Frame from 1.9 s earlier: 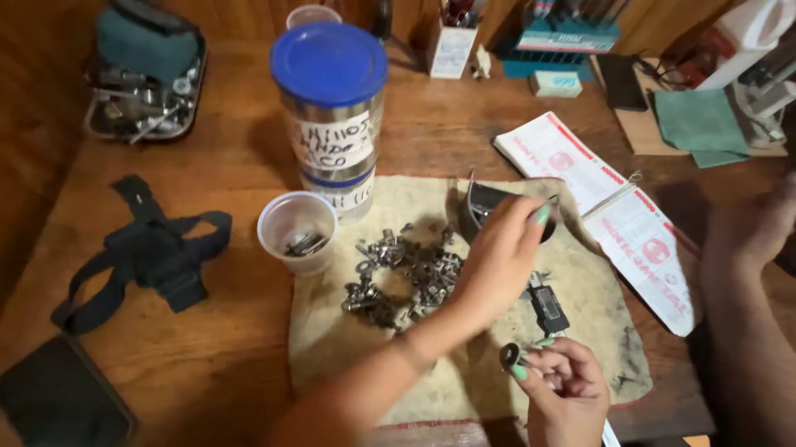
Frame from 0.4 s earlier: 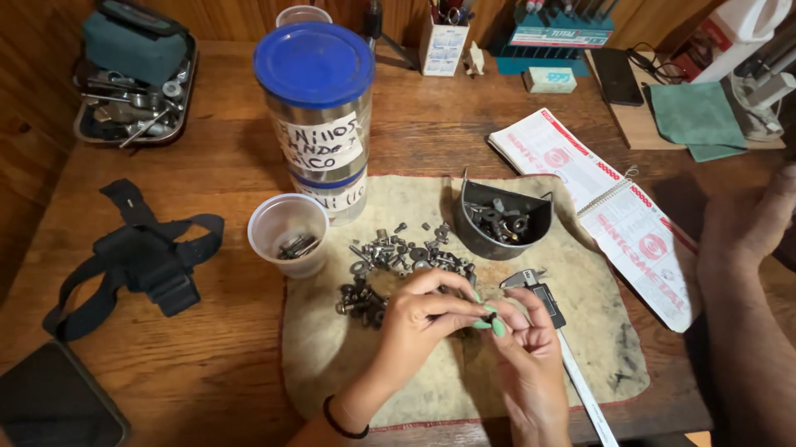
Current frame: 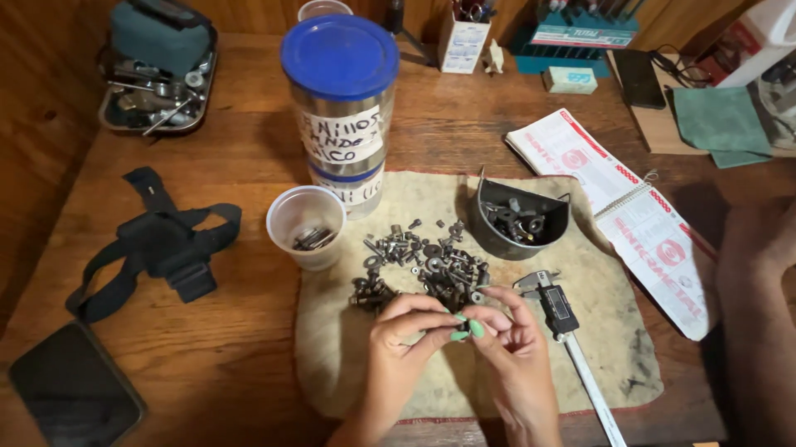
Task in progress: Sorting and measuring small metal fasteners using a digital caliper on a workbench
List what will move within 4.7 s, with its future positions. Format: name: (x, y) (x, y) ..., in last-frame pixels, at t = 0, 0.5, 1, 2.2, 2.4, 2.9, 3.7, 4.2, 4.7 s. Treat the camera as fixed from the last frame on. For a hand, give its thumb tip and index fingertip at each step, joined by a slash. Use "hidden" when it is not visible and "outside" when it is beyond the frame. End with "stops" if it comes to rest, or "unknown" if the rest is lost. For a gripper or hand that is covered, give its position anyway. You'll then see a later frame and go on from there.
metal bolt with washer and nut: (465, 325) (467, 325) (449, 319) (449, 332) (448, 329) (446, 333) (457, 321) (462, 325) (407, 374)
left hand: (457, 328)/(459, 316) (456, 339)/(456, 318) (433, 320)/(434, 324) (445, 322)/(438, 338) (442, 319)/(441, 330) (446, 332)/(443, 316) (444, 319)/(439, 321) (448, 328)/(456, 322) (408, 305)/(407, 284)
right hand: (472, 331)/(482, 291) (475, 325)/(476, 301) (443, 348)/(451, 305) (446, 349)/(455, 318) (444, 347)/(451, 317) (455, 331)/(439, 347) (450, 337)/(448, 311) (459, 339)/(462, 306) (469, 337)/(459, 322)

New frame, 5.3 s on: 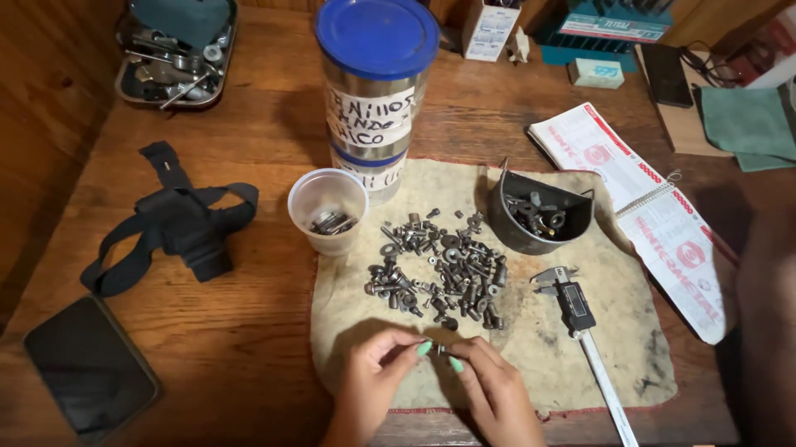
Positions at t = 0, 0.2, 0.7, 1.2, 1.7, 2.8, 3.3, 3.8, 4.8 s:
metal bolt with washer and nut: (439, 349) (458, 352) (481, 332) (475, 328) (474, 325) (494, 282) (476, 281) (476, 289) hidden
left hand: (421, 348)/(423, 343) (444, 353)/(447, 347) (472, 344)/(474, 326) (474, 335)/(477, 314) (464, 338)/(470, 309) (483, 288)/(490, 265) (467, 276)/(471, 258) (476, 291)/(462, 269) (461, 291)/(450, 257)
right hand: (456, 364)/(445, 354) (469, 353)/(461, 355) (492, 333)/(488, 342) (485, 330)/(479, 342) (487, 339)/(482, 322) (502, 282)/(489, 285) (484, 275)/(464, 276) (484, 283)/(468, 285) (456, 303)/(468, 259)

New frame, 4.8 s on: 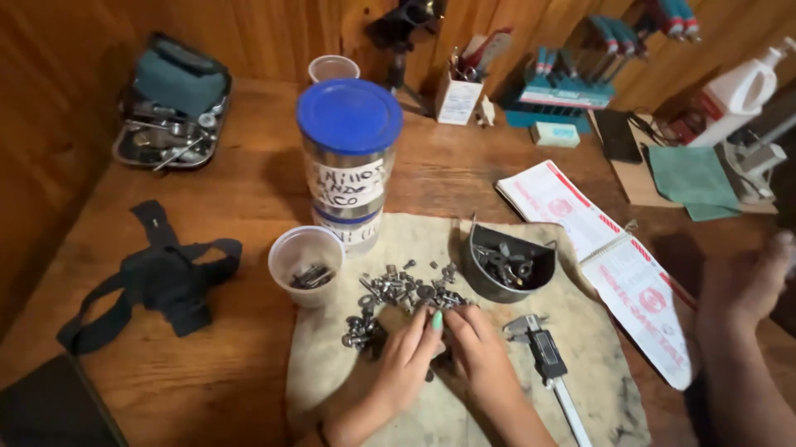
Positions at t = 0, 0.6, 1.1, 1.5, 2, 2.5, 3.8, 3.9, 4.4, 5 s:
metal bolt with washer and nut: hidden (449, 337) hidden hidden hidden hidden (449, 345) (450, 345) (443, 352) (441, 342)
left hand: (438, 343)/(427, 309) (439, 327)/(437, 336) (445, 338)/(437, 337) (442, 334)/(433, 337) (447, 335)/(433, 339) (454, 343)/(448, 310) (457, 363)/(442, 320) (465, 358)/(442, 325) (455, 362)/(428, 337) (446, 351)/(433, 342)
right hand: (431, 357)/(440, 312) (463, 329)/(455, 339) (450, 337)/(446, 342) (453, 341)/(445, 329) (448, 335)/(445, 334) (453, 331)/(451, 351) (454, 336)/(438, 349) (456, 337)/(439, 349) (449, 346)/(452, 366) (451, 347)/(447, 340)

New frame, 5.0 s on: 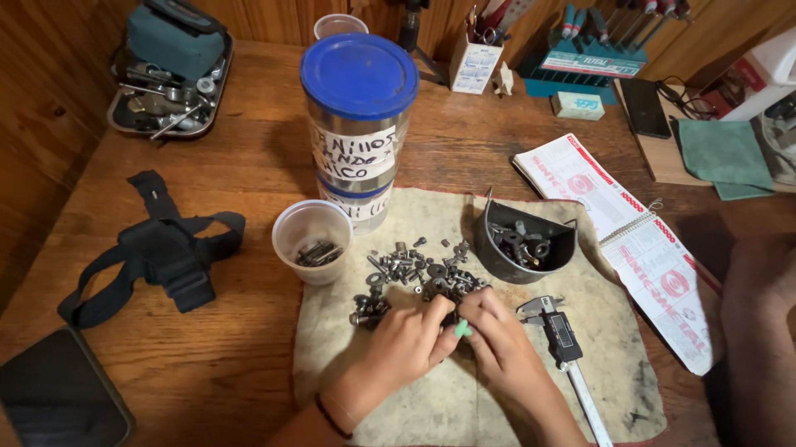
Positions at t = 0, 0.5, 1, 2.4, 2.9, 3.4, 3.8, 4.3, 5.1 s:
metal bolt with washer and nut: (453, 320) (466, 309) (456, 320) (474, 310) stops
left hand: (458, 329)/(444, 320) (462, 317)/(462, 290) (462, 329)/(451, 297) (456, 311)/(459, 310) (457, 312)/(460, 312) (460, 312)/(459, 316) (459, 313)/(462, 313) (459, 313)/(461, 316) (458, 313)/(464, 310)
right hand: (465, 325)/(459, 318) (476, 310)/(463, 311) (466, 321)/(447, 319) (480, 323)/(468, 299) (477, 320)/(475, 300) (477, 327)/(477, 307) (478, 329)/(483, 289) (480, 327)/(480, 307) (475, 321)/(476, 296)

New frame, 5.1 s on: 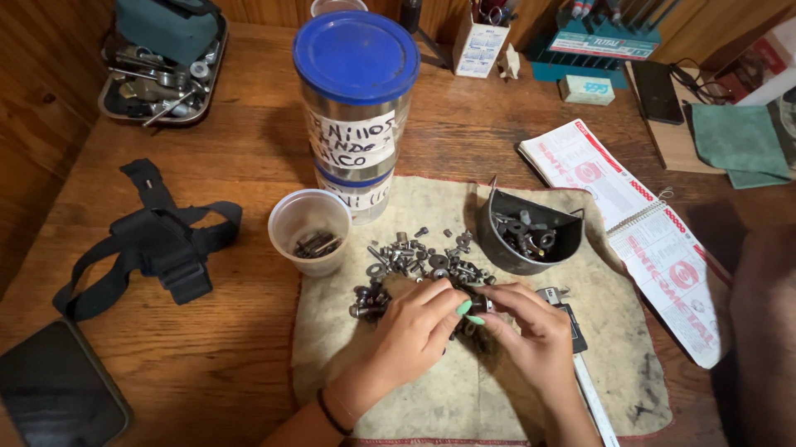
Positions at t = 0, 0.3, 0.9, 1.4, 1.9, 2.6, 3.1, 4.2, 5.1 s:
left hand: (459, 308)/(465, 306) (461, 304)/(466, 307) (472, 318)/(468, 314) (470, 318)/(460, 317) (462, 312)/(456, 318) (451, 311)/(453, 320) (464, 317)/(459, 329) (467, 318)/(461, 330) (457, 316)/(455, 333)
right hand: (476, 316)/(478, 291) (479, 322)/(482, 297) (492, 306)/(495, 334) (488, 312)/(479, 304) (510, 302)/(477, 297) (484, 319)/(475, 297) (501, 299)/(515, 333) (508, 310)/(481, 299) (481, 304)/(499, 331)

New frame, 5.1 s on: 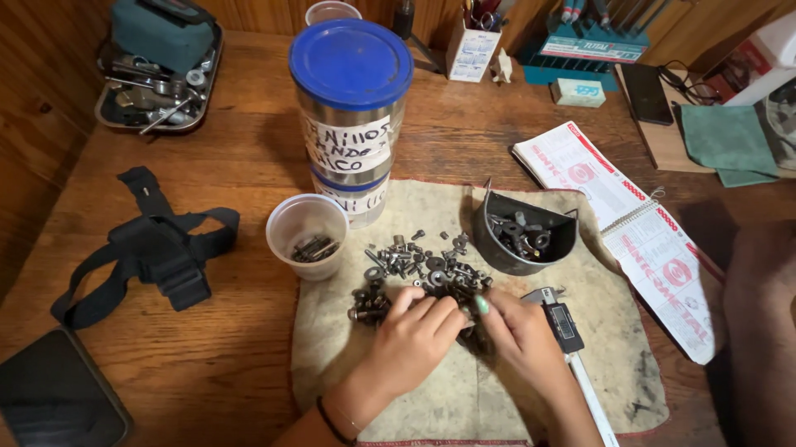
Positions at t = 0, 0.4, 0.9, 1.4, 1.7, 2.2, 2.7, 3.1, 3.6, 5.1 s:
metal bolt with washer and nut: (474, 315) (472, 310) (478, 306) (479, 311) (475, 312) (470, 318) (460, 316) (465, 310) (448, 274) hidden
left hand: (454, 315)/(453, 332) (462, 315)/(451, 321) (463, 310)/(449, 317) (479, 334)/(483, 292) (478, 325)/(470, 298) (468, 316)/(462, 294) (454, 299)/(461, 301) (458, 303)/(469, 313) (423, 272)/(442, 247) (372, 259)/(385, 242)
right hand: (478, 303)/(496, 329) (481, 317)/(477, 298) (503, 306)/(489, 303) (483, 303)/(473, 318) (484, 306)/(480, 325) (479, 313)/(463, 317) (465, 321)/(469, 300) (467, 330)/(474, 294) (463, 301)/(453, 277) (461, 329)/(434, 289)

